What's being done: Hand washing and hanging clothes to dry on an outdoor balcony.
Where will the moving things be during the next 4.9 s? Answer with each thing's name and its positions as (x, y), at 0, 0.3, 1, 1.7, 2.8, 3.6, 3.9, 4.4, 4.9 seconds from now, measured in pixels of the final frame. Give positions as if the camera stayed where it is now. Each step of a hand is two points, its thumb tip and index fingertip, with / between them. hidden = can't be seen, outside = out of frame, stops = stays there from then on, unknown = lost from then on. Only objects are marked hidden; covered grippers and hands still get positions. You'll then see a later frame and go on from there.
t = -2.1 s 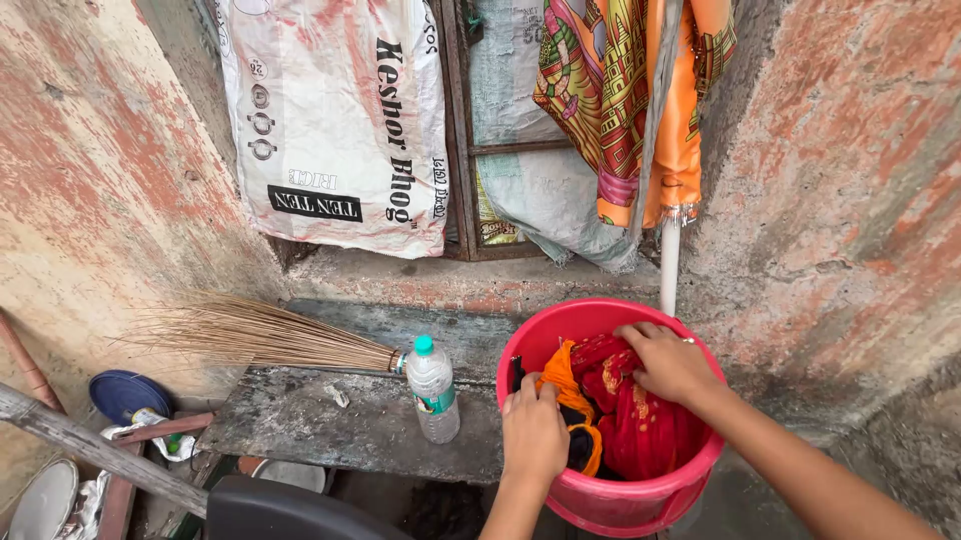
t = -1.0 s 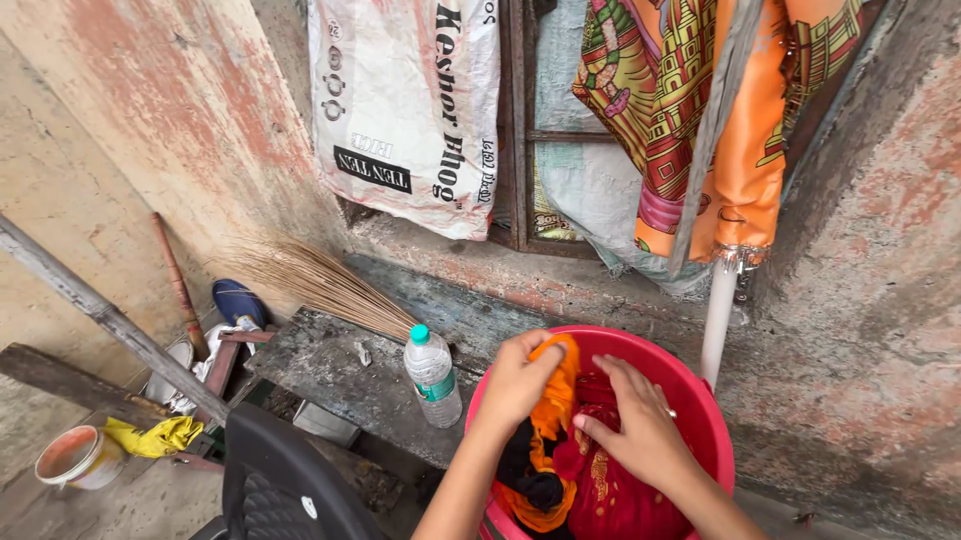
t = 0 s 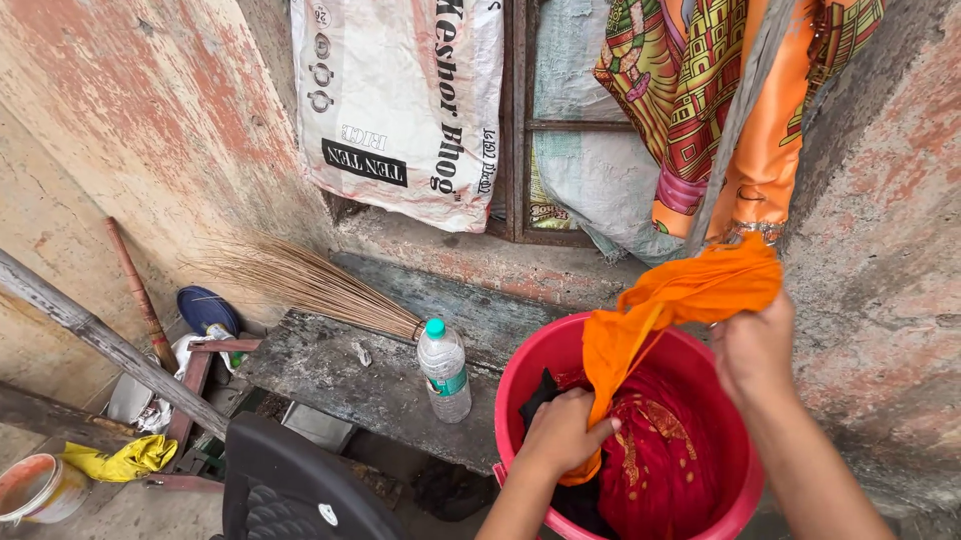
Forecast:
orange blouse with tassels: (661, 300) (722, 338) (677, 361) (717, 363) (691, 390) (692, 390) (687, 399) (604, 394) (747, 392)
black garment: (572, 498) (572, 498) (572, 498) (572, 498) (593, 417) (577, 485) (585, 483) stops
left hand: (616, 426)/(599, 405) (590, 383)/(590, 361) (660, 370)/(649, 323) (620, 381)/(604, 343) (597, 332)/(599, 322) (592, 426)/(581, 383) (595, 368)/(611, 366) (583, 350)/(594, 335) (714, 347)/(700, 326)
right hand: (719, 294)/(722, 264) (758, 323)/(764, 277) (679, 362)/(674, 338) (773, 348)/(764, 333) (695, 386)/(692, 369) (719, 374)/(712, 363) (729, 368)/(718, 356) (611, 438)/(610, 373) (762, 376)/(733, 356)

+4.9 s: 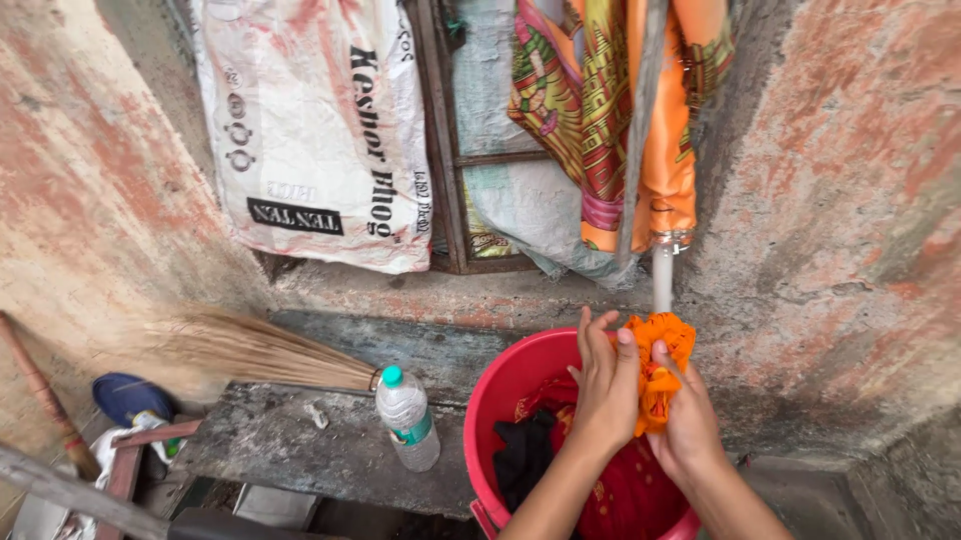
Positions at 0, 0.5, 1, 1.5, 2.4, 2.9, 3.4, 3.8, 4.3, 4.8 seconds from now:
orange blouse with tassels: (658, 364) (710, 372) (778, 376) (771, 376) (658, 342) (559, 339) (519, 380) (445, 417) outside outside
left hand: (622, 331)/(612, 317) (661, 324)/(727, 337) (786, 353)/(761, 348) (775, 361)/(787, 341) (606, 315)/(667, 315) (536, 323)/(560, 347) (458, 365)/(494, 350) (404, 411)/(420, 400) outside/(293, 521) outside
right hand: (666, 347)/(642, 336) (711, 366)/(715, 336) (821, 354)/(799, 326) (771, 351)/(737, 344) (691, 317)/(676, 294) (561, 338)/(558, 321) (536, 346)/(519, 336) (443, 415)/(436, 374) outside/(335, 521) outside

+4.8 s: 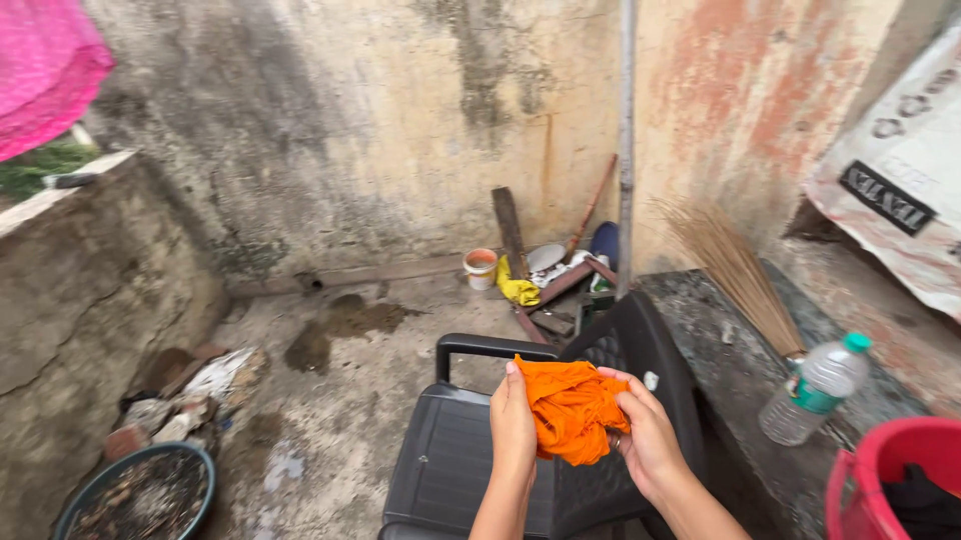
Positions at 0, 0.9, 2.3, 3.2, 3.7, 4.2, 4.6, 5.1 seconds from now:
orange blouse with tassels: (572, 407) (261, 372) (227, 332) (207, 271) (210, 244) (230, 246) (248, 212) (291, 175)
left hand: (508, 365)/(546, 369) (218, 321)/(256, 318) (247, 339)/(250, 327) (187, 262)/(204, 261) (170, 224)/(174, 225) (182, 213)/(181, 221) (222, 175)/(225, 172) (281, 146)/(277, 139)
right hand: (618, 395)/(599, 373) (295, 341)/(291, 333) (218, 266)/(216, 265) (216, 203)/(220, 208) (257, 188)/(259, 201) (280, 197)/(288, 196) (294, 168)/(293, 163) (299, 141)/(298, 141)

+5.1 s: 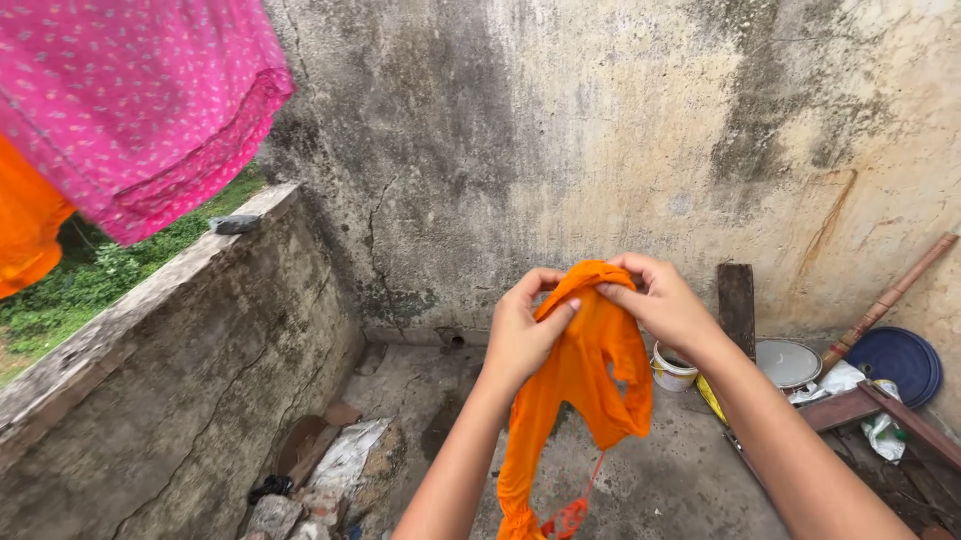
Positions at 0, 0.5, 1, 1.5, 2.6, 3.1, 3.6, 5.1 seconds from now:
orange blouse with tassels: (583, 360) (670, 236) (720, 201) (757, 167) (669, 192) (696, 189) (659, 181) (659, 179)
left hand: (572, 300)/(565, 283) (627, 305)/(626, 302) (644, 251)/(623, 247) (616, 227)/(610, 243) (643, 144)/(631, 138) (645, 214)/(650, 219) (643, 138)/(671, 137) (617, 171)/(615, 178)
right hand: (601, 286)/(593, 281) (704, 149)/(704, 133) (836, 102)/(839, 86) (860, 81)/(856, 73) (690, 164)/(682, 172) (745, 123)/(733, 124) (681, 191)/(678, 197) (680, 115)/(665, 125)

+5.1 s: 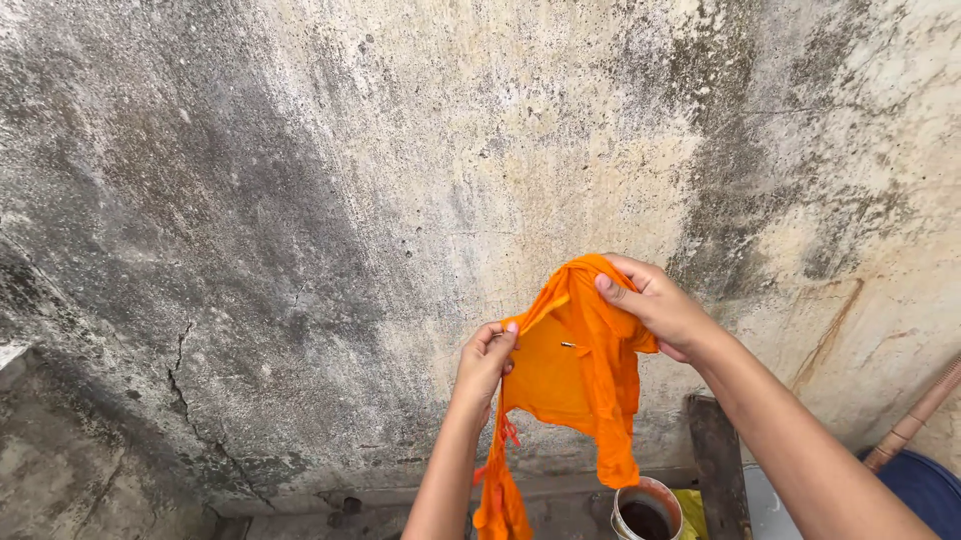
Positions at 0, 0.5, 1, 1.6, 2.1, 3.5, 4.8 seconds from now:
orange blouse with tassels: (578, 360) (622, 351) (666, 370) (695, 457) (539, 427) (491, 387) (504, 392)
left hand: (513, 328)/(514, 332) (535, 381)/(518, 355) (550, 455)/(535, 457) (494, 348)/(528, 369) (533, 347)/(523, 317) (457, 334)/(478, 307) (463, 302)/(468, 281)
right hand: (599, 274)/(576, 279) (660, 224)/(629, 231) (744, 219)/(711, 223) (692, 342)/(722, 369) (562, 369)/(554, 357) (527, 291)/(513, 307) (532, 289)/(528, 311)

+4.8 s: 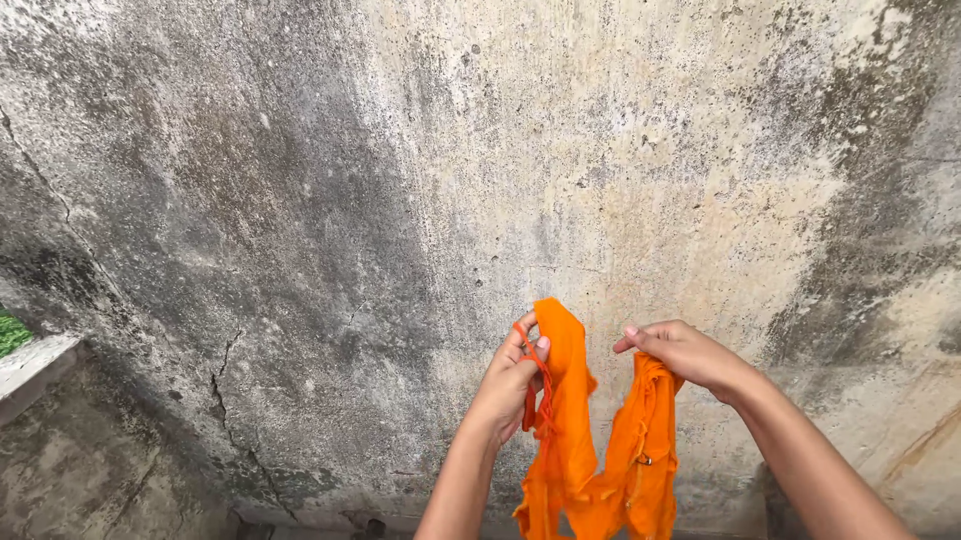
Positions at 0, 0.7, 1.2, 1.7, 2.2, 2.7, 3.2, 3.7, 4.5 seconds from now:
orange blouse with tassels: (589, 450) (554, 363) (575, 348) (617, 323) (634, 332) (660, 339) (645, 283) (618, 260) outside
left hand: (552, 343)/(555, 317) (530, 325)/(514, 258) (514, 324)/(520, 280) (503, 378)/(513, 375) (579, 409)/(582, 402) (587, 394)/(577, 410) (555, 301)/(554, 315) (552, 280)/(547, 289) (560, 83)/(555, 74)
right hand: (627, 333)/(617, 355) (617, 391)/(625, 404) (585, 308)/(586, 313) (646, 253)/(646, 246) (648, 242)/(649, 255) (710, 237)/(705, 257) (759, 225)/(748, 222) (672, 170)/(692, 136) outside

